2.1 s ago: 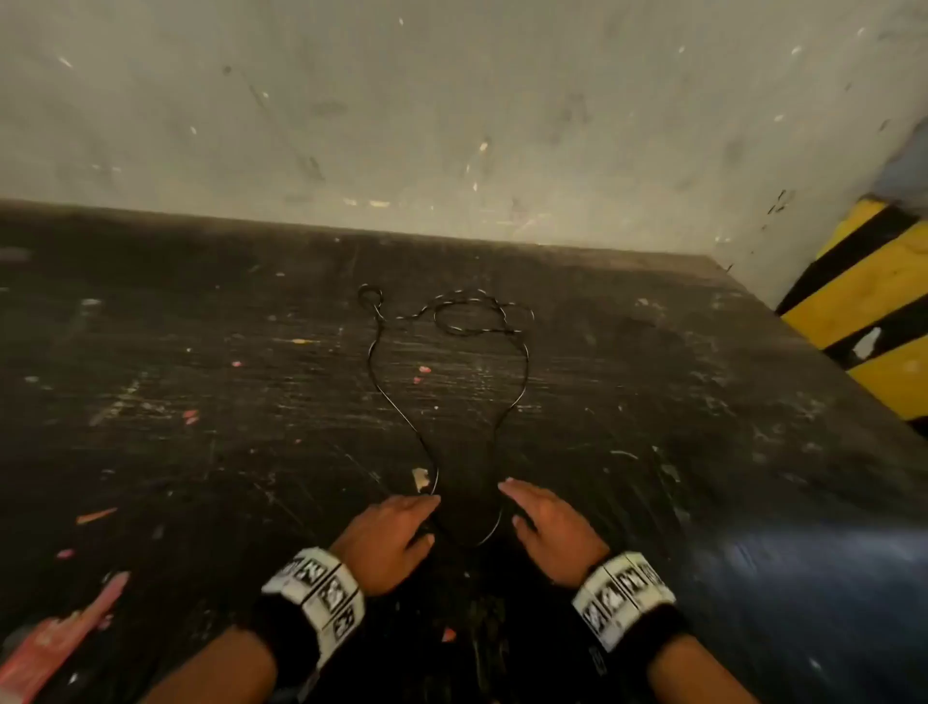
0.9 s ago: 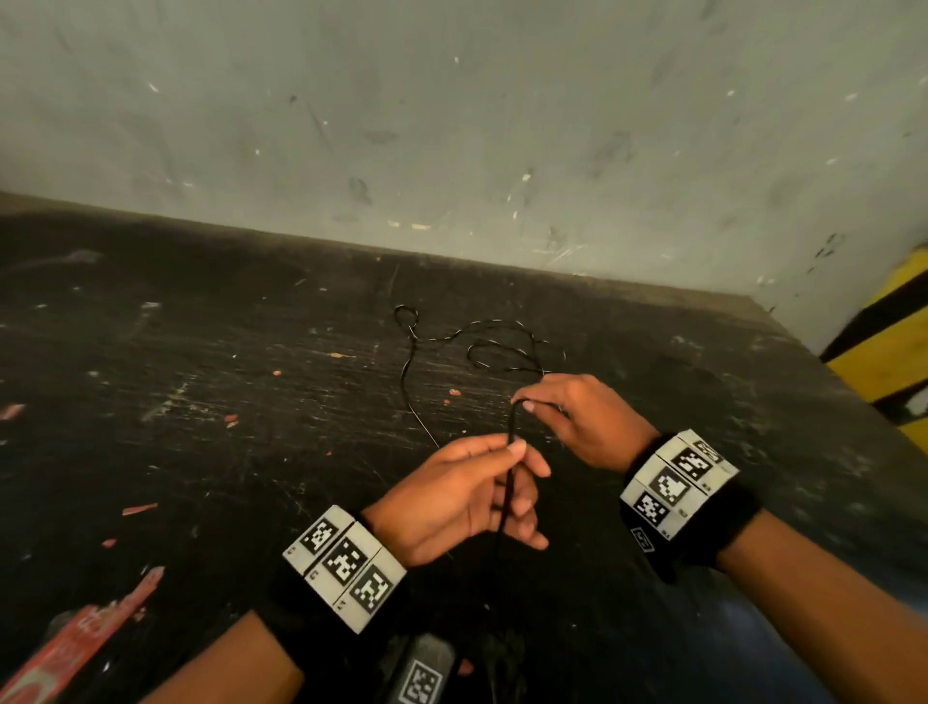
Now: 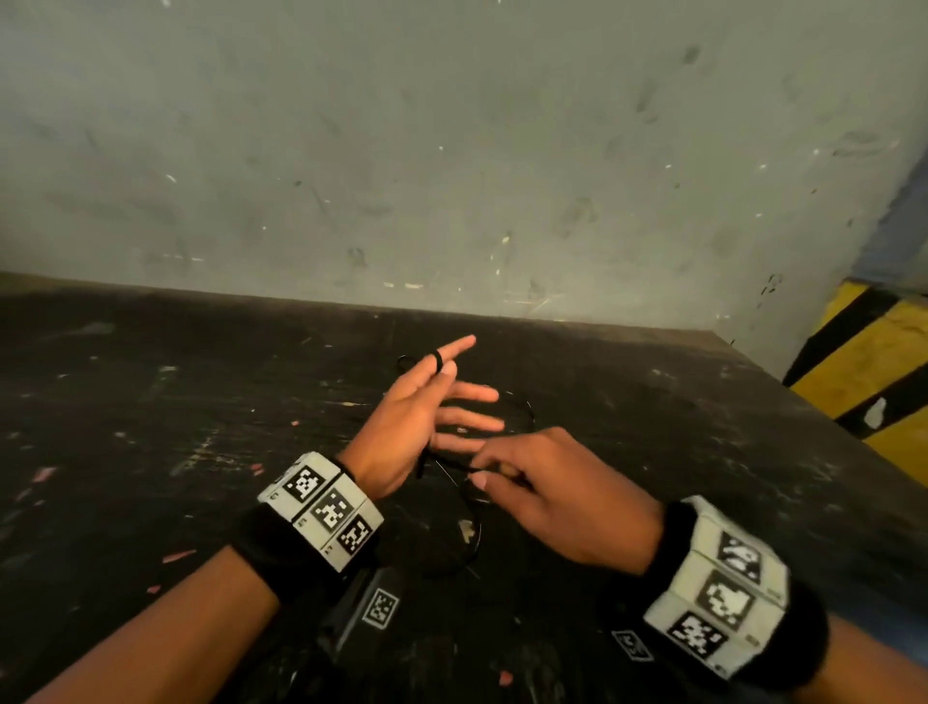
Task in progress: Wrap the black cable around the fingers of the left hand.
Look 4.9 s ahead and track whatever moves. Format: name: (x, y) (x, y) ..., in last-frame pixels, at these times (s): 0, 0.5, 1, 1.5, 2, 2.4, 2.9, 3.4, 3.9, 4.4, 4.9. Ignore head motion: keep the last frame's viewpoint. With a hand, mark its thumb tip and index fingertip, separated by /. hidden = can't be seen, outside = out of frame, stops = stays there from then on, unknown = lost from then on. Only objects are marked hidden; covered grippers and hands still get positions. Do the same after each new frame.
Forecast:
black cable: (432, 457) (484, 390) (474, 373) (516, 413) (557, 408) (519, 384) (546, 376) (627, 427) (557, 341) (618, 414) (571, 340)
left hand: (458, 361)/(478, 336) (483, 389)/(537, 387) (505, 307)/(498, 261) (563, 360)/(563, 304) (642, 341)/(649, 324) (583, 280)/(652, 310) (599, 285)/(585, 281) (788, 368)/(754, 361) (620, 244)/(629, 251) (757, 382)/(714, 353) (654, 237)/(711, 253)
right hand: (471, 476)/(474, 492) (518, 304)/(523, 303) (475, 446)/(481, 462) (575, 412)/(578, 430) (638, 310)/(621, 321) (583, 377)/(557, 382) (623, 474)/(606, 473) (736, 333)/(729, 332) (614, 457)/(599, 455) (727, 387)/(729, 390) (654, 378)/(637, 395)

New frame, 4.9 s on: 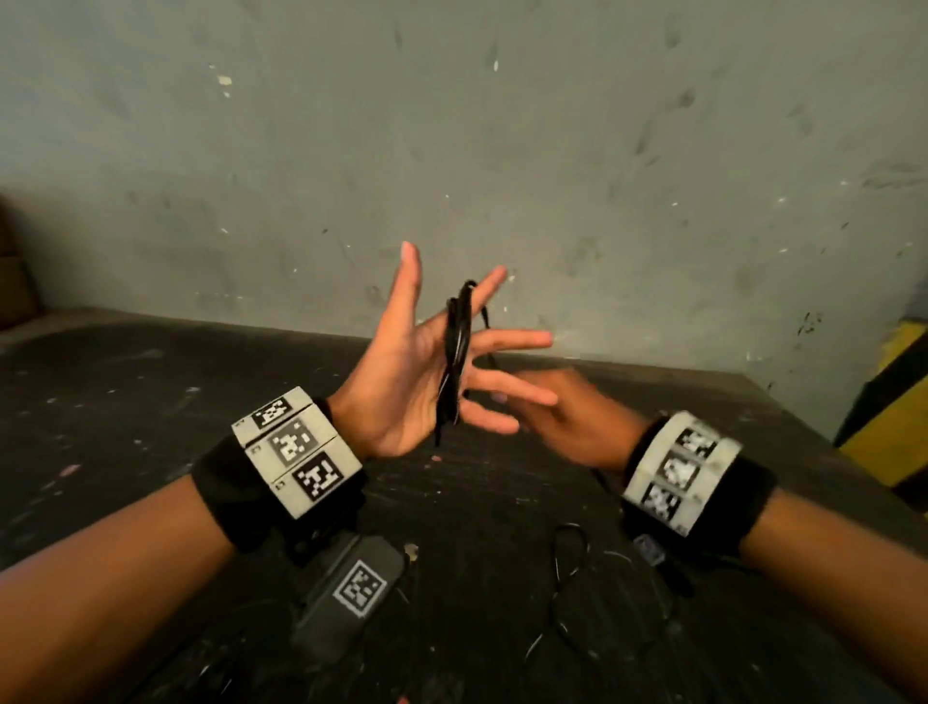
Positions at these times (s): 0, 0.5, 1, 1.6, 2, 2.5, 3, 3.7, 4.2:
black cable: (455, 360) (446, 389) (465, 395) (466, 339) (479, 392) (488, 416) (408, 351) (332, 448) (226, 544)
left hand: (415, 256)/(521, 273) (459, 309)/(484, 299) (447, 294)/(564, 328) (434, 232)/(472, 253) (495, 297)/(516, 311) (513, 336)/(544, 327) (350, 228)/(482, 261) (336, 306)/(434, 337) (163, 437)/(392, 402)
right hand: (495, 392)/(486, 409) (454, 432)/(473, 443) (536, 298)/(550, 321) (477, 439)/(491, 458) (503, 424)/(516, 434) (510, 334)/(530, 332) (475, 350)/(469, 370) (324, 518)/(344, 532) (291, 405)/(409, 368)

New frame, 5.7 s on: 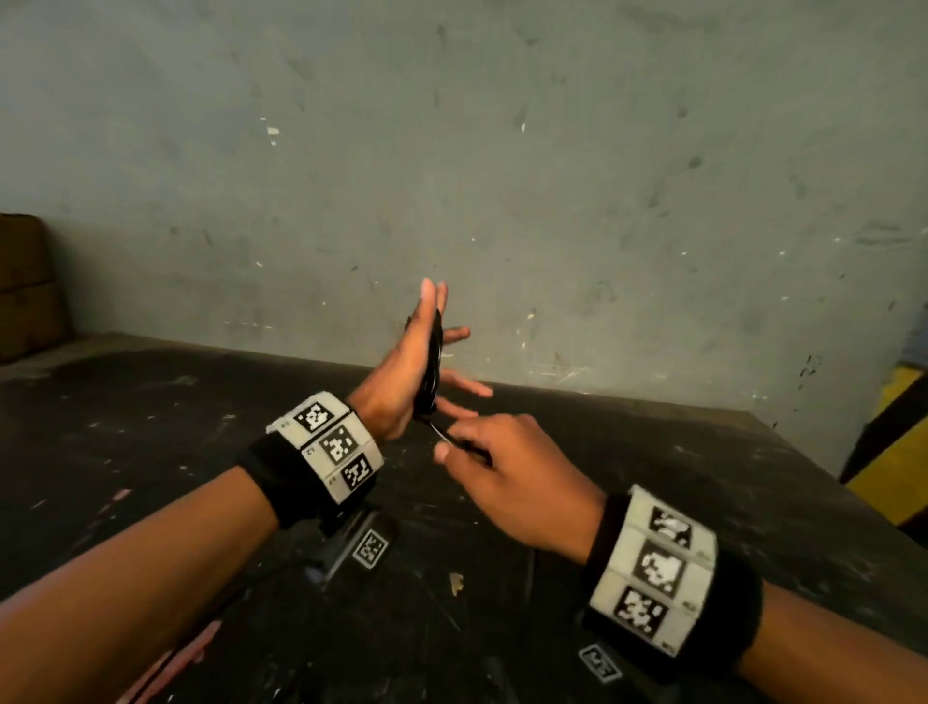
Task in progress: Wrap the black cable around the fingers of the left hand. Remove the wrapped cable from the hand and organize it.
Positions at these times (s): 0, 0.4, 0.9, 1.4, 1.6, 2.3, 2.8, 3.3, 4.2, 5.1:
black cable: (431, 370) (495, 399) (492, 305) (490, 341) (508, 377) (516, 310) (504, 370) (482, 452) (214, 557) (235, 636)
left hand: (426, 278)/(455, 280) (511, 338)/(547, 344) (469, 233)/(533, 251) (488, 281)/(500, 278) (526, 327)/(530, 326) (506, 235)/(546, 241) (530, 309)/(520, 298) (514, 400)/(529, 454) (236, 534)/(230, 575) (260, 577)/(245, 590)
right hand: (431, 449)/(459, 486) (534, 326)/(539, 329) (515, 345)/(503, 366) (494, 392)/(500, 404) (528, 377)/(532, 385) (523, 366)/(511, 386) (500, 433)/(522, 454) (498, 395)/(505, 387) (247, 516)/(246, 556) (281, 617)/(285, 644)

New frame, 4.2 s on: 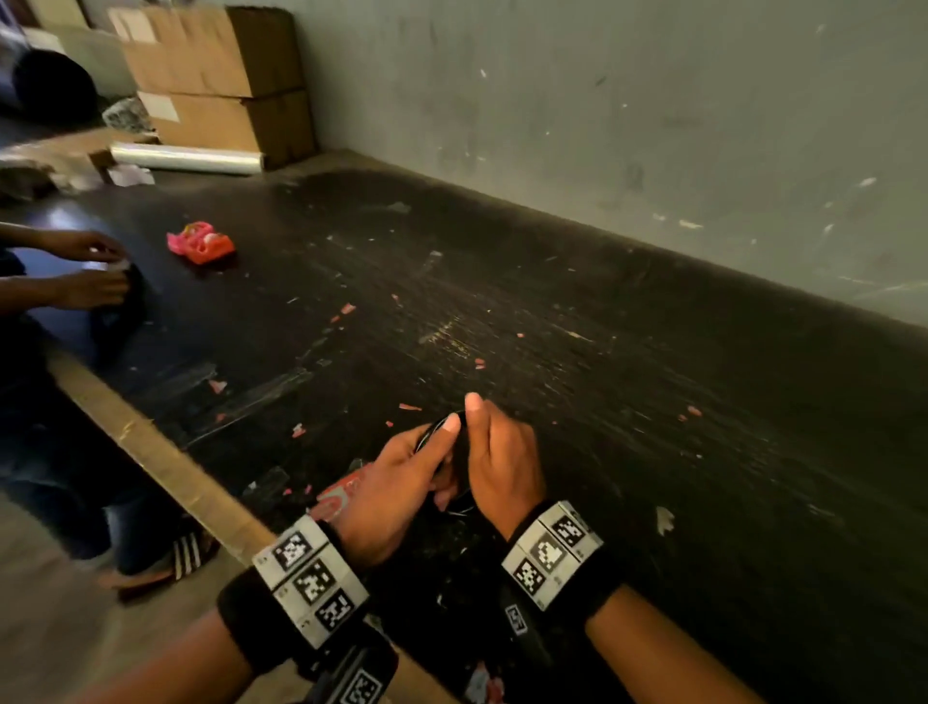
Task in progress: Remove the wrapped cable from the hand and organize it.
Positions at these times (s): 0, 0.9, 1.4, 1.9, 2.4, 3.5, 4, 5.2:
black cable: (432, 433) (437, 497) (431, 509) (515, 523) (629, 538) (707, 496) (701, 509) (749, 537)
piece of black tape: hidden hidden (492, 515) (552, 466) (709, 472) (759, 492) (745, 477) (788, 480)
left hand: (459, 418)/(448, 462) (463, 445)/(450, 456) (469, 460)/(468, 475) (563, 476)/(543, 504) (636, 457)/(635, 495) (697, 400)/(713, 431) (724, 429)/(710, 464) (748, 462)/(772, 483)
right hand: (470, 397)/(460, 436) (480, 494)/(480, 520) (493, 531)/(488, 532) (563, 490)/(551, 484) (688, 479)/(679, 447) (733, 493)/(738, 490) (718, 505)/(727, 495) (770, 512)/(784, 514)

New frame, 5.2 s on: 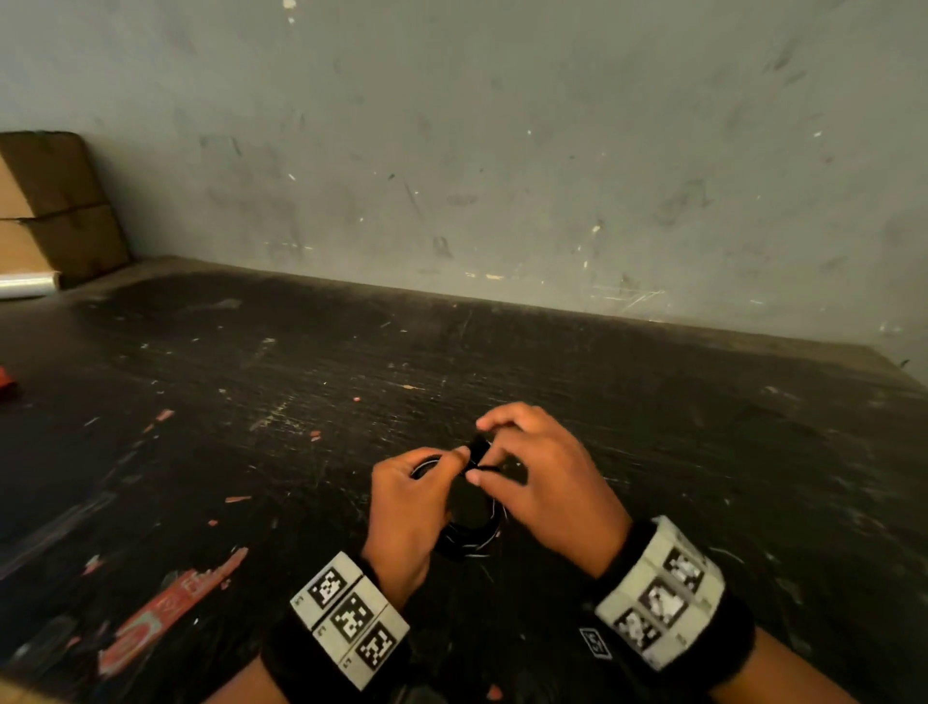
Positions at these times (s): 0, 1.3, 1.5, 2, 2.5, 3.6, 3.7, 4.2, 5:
black cable: (465, 505) (431, 475) (367, 507) (208, 611) (219, 654) (259, 531) (264, 525) (262, 515) (257, 520)
piece of black tape: hidden hidden hidden hidden (286, 594) (277, 461) (235, 493) (281, 467) (278, 457)
left hand: (464, 447)/(476, 457) (420, 474)/(425, 471) (334, 483)/(341, 492) (193, 545)/(223, 559) (265, 560)/(261, 601) (285, 456)/(275, 490) (289, 453)/(281, 490) (285, 440)/(293, 457) (276, 461)/(294, 485)
right hand: (470, 479)/(480, 477) (479, 462)/(486, 446) (418, 518)/(427, 499) (290, 661)/(290, 644) (293, 596)/(288, 600) (295, 481)/(289, 466) (253, 489)/(258, 469) (281, 503)/(267, 499) (275, 508)/(261, 504)

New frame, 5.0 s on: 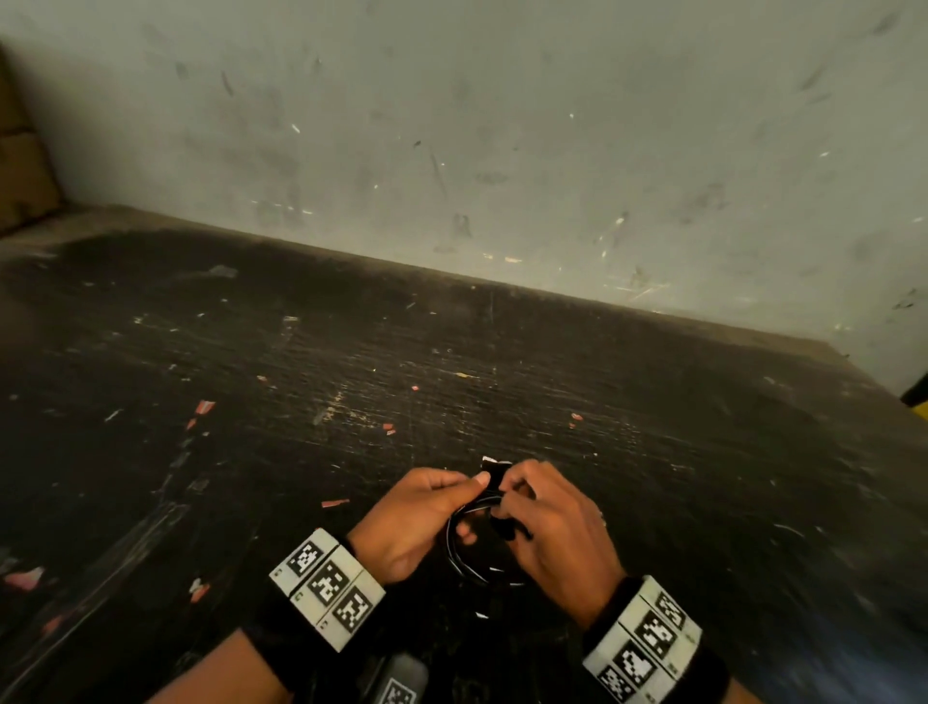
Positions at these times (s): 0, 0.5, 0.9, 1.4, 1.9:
black cable: (486, 540) (509, 565) (545, 572) (690, 552) (665, 584)
piece of black tape: (496, 472) (519, 493) (561, 510) (722, 516) hidden
left hand: (488, 475)/(499, 498) (507, 497)/(512, 526) (542, 513)/(530, 546) (660, 535)/(665, 542) (616, 586)/(624, 574)
right hand: (505, 526)/(495, 523) (513, 522)/(514, 518) (554, 525)/(565, 527) (712, 518)/(717, 501) (699, 589)/(705, 579)

